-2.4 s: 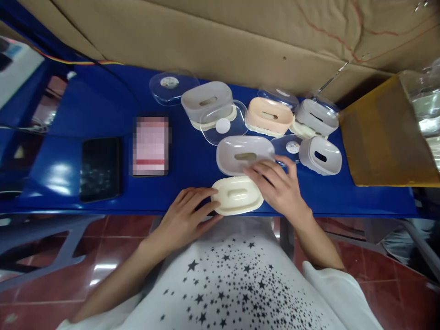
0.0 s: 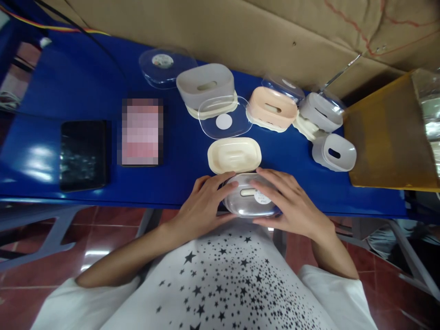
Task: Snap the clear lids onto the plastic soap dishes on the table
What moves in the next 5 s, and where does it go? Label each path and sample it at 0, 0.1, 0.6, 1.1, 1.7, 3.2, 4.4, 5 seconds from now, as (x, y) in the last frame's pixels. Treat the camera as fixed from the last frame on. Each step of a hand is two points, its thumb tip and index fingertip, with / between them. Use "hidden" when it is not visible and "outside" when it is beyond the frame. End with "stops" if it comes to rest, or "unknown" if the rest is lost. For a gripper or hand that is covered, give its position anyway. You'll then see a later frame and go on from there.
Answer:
grey slotted soap dish: (249, 196) (248, 196) (252, 195) (233, 200) (219, 169) (212, 131) stops
clear lid with sticker: (250, 193) (249, 194) (252, 192) (234, 198) (219, 166) (212, 127) stops
cream soap dish base: (234, 156) (234, 156) (234, 156) (234, 156) (290, 155) (242, 184) (240, 179) (233, 178)
grey slotted soap dish: (334, 153) (334, 153) (334, 153) (334, 153) (334, 153) (311, 169) (301, 176) (266, 194)
left hand: (239, 209)/(239, 184) (239, 210)/(239, 182) (241, 212)/(243, 183) (216, 213)/(220, 188) (207, 188)/(202, 157) (228, 201)/(233, 197) (228, 192)/(233, 171) (229, 194)/(234, 168)
right hand: (254, 215)/(248, 183) (252, 216)/(244, 185) (255, 214)/(248, 181) (259, 206)/(246, 166) (248, 137)/(239, 125) (313, 157)/(303, 148) (289, 181)/(300, 162) (264, 196)/(271, 180)

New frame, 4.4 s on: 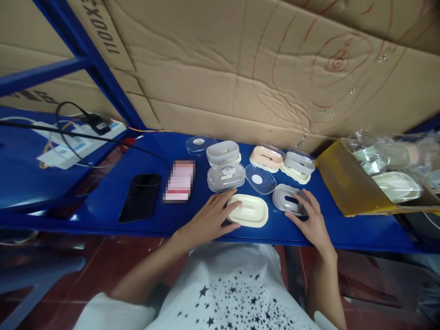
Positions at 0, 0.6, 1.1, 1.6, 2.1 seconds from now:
cream soap dish base: (247, 211) (242, 210) (233, 211) (244, 211) hidden
grey slotted soap dish: (289, 200) (267, 205) (252, 204) (265, 202) (249, 206)
left hand: (238, 223)/(241, 204) (239, 224)/(242, 201) (240, 223)/(240, 189) (239, 223)/(241, 193) (240, 223)/(240, 189)
right hand: (288, 213)/(292, 196) (268, 223)/(270, 206) (254, 225)/(251, 210) (283, 194)/(278, 187) (258, 224)/(251, 208)

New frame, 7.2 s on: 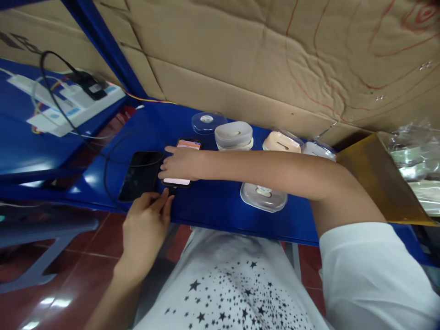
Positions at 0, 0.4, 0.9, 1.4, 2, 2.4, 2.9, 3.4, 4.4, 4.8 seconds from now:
grey slotted soap dish: (264, 195) (264, 195) (264, 195) (264, 195) (280, 194) (280, 192) (277, 187) (277, 187) (249, 185) (243, 178)
clear lid with sticker: (264, 192) (264, 192) (264, 192) (264, 192) (280, 192) (280, 189) (277, 185) (277, 185) (249, 183) (244, 175)
peach soap dish: (282, 143) (282, 143) (282, 143) (283, 148) (281, 155) (282, 155) (282, 155) (282, 155) (280, 155) (286, 188)
black charging cable: (110, 192) (111, 191) (110, 188) (113, 176) stops
left hand: (171, 197)/(168, 191) (176, 191)/(171, 188) (176, 190)/(171, 187) (241, 199)/(243, 186) (267, 208)/(281, 196) (273, 200)/(286, 193) (275, 200)/(292, 196) (269, 201)/(283, 183) (242, 197)/(255, 188) (244, 199)/(259, 189)
right hand: (181, 173)/(167, 181) (185, 174)/(170, 176) (186, 171)/(158, 170) (291, 165)/(288, 154) (286, 170)/(285, 161) (294, 213)/(304, 181) (284, 207)/(295, 178) (283, 207)/(291, 177) (282, 169)/(281, 156) (293, 200)/(286, 187)

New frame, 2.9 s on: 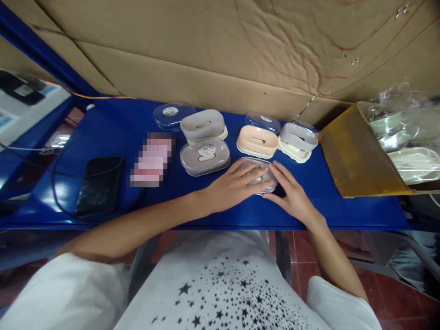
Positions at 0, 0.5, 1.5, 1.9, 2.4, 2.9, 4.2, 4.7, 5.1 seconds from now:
grey slotted soap dish: (205, 157) (205, 157) (205, 157) (205, 157) (205, 157) (205, 157) (205, 157) (207, 144) (247, 173)
clear lid with sticker: (205, 154) (205, 154) (205, 154) (205, 154) (205, 154) (205, 154) (205, 154) (207, 141) (247, 170)
grey slotted soap dish: (254, 177) (255, 177) (225, 179) (217, 172) (216, 170) (216, 170) (233, 174) (259, 144) (252, 144)
clear lid with sticker: (254, 174) (255, 174) (225, 176) (217, 169) (216, 168) (216, 168) (233, 171) (259, 141) (252, 141)
peach soap dish: (257, 141) (257, 141) (256, 142) (263, 177) (257, 198) (253, 197) (253, 122) stops
clear lid with sticker: (263, 123) (263, 123) (263, 123) (263, 123) (253, 128) (254, 193) (254, 117) stops
left hand: (254, 190)/(270, 184) (247, 192)/(259, 171) (217, 192)/(229, 181) (219, 194)/(233, 182) (242, 217)/(251, 215) (241, 207)/(247, 195) (224, 186)/(231, 173) (208, 162)/(215, 142) (235, 183)/(254, 175)
right hand: (264, 197)/(270, 165) (263, 196)/(267, 164) (259, 156)/(257, 143) (272, 189)/(263, 176) (252, 145)/(255, 127) (263, 217)/(264, 190) (258, 154)/(256, 130) (255, 157)/(250, 141) (283, 140)/(287, 122)

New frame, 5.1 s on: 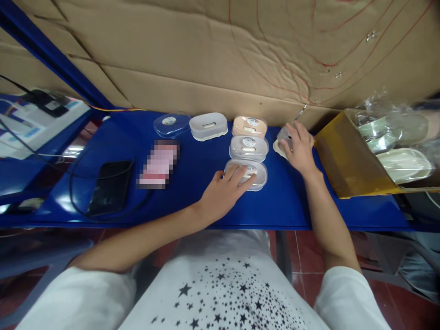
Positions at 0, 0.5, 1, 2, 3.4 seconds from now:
grey slotted soap dish: (245, 175) (245, 173) (222, 168) (264, 156) (264, 156)
clear lid with sticker: (246, 172) (246, 170) (223, 166) (265, 153) (265, 153)
grey slotted soap dish: (291, 140) (291, 148) (294, 171) (238, 183) (231, 162)
cream soap dish base: (283, 149) (285, 156) (289, 177) (234, 187) (218, 185)
left hand: (234, 185)/(253, 177) (236, 183)/(253, 173) (224, 180)/(231, 167) (230, 207)/(228, 170) (209, 205)/(211, 196)
right hand: (279, 144)/(282, 128) (284, 153)/(285, 144) (289, 185)/(286, 171) (238, 198)/(231, 190) (302, 139)/(301, 134)

